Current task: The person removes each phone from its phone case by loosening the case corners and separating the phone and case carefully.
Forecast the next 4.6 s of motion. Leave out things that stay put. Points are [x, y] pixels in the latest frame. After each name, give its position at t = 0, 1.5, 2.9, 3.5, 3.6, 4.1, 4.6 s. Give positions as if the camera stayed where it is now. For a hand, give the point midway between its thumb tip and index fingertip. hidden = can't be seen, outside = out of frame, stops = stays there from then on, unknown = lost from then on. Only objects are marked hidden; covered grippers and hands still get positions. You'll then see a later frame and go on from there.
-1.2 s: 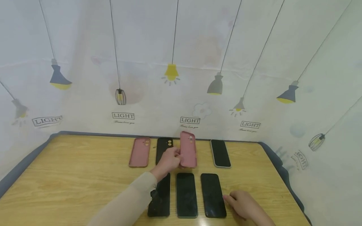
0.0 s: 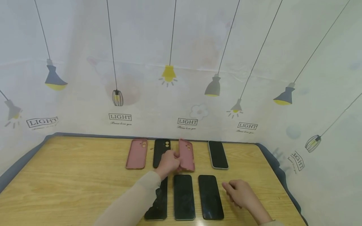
light blue phone case: [218, 155] [218, 155] [217, 154] [216, 154] [215, 154] [212, 155] [202, 159]
black phone with silver edge: [218, 154] [218, 154] [217, 153] [216, 153] [215, 153] [212, 155] [202, 158]
left hand: [181, 157] [181, 154] [185, 163] [182, 162] stops
right hand: [224, 186] [223, 166] [218, 163] [221, 157] [220, 157] [217, 159] [209, 164]

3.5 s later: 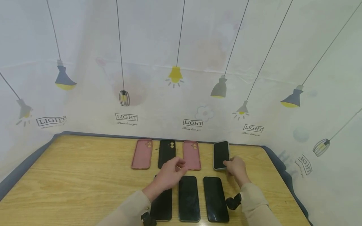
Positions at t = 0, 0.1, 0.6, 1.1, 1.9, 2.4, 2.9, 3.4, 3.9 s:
light blue phone case: [221, 156] [221, 156] [217, 157] [208, 160] [194, 166] [192, 171] [194, 179] stops
black phone with silver edge: [221, 155] [221, 155] [217, 156] [208, 159] [194, 166] [192, 171] [194, 178] stops
left hand: [187, 163] [187, 162] [183, 161] [185, 163] [191, 171] [188, 175] [189, 181] stops
right hand: [226, 159] [225, 158] [222, 161] [214, 166] [201, 173] [200, 174] [204, 163] [201, 161] [203, 160]

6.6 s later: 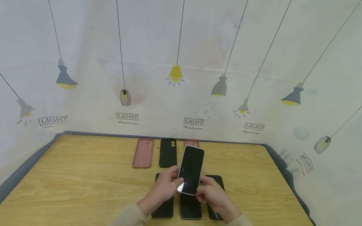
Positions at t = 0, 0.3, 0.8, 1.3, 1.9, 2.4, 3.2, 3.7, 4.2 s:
light blue phone case: [191, 170] [190, 170] [189, 171] [186, 168] [185, 168] [186, 168] [187, 167] [185, 167] [184, 166]
black phone with silver edge: [191, 170] [190, 170] [189, 170] [186, 167] [185, 167] [186, 167] [188, 166] [190, 165] [199, 165]
right hand: [193, 185] [193, 185] [192, 184] [193, 183] [192, 189] [191, 188] [193, 185] [196, 180] [206, 179]

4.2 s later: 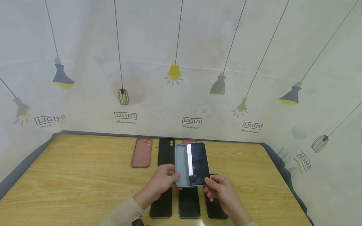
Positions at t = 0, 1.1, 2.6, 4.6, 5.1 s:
light blue phone case: [183, 166] [193, 160] [201, 151] [202, 153] [203, 153]
black phone with silver edge: [198, 164] [219, 169] [239, 183] [241, 196] [240, 196]
left hand: [181, 170] [188, 165] [195, 156] stops
right hand: [204, 178] [225, 181] [245, 196] [252, 210] [244, 190]

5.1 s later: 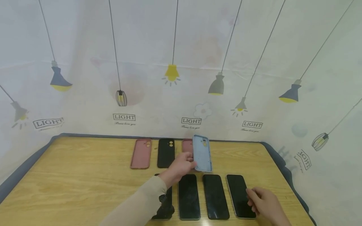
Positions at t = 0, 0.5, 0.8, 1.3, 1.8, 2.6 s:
light blue phone case: [203, 153] [203, 153] [204, 152] [209, 154] [212, 155] [213, 153]
left hand: [197, 157] [198, 156] [200, 156] [204, 155] [208, 157] [206, 162]
right hand: [244, 190] [235, 170] [233, 164] [231, 160] [228, 158] [228, 158]

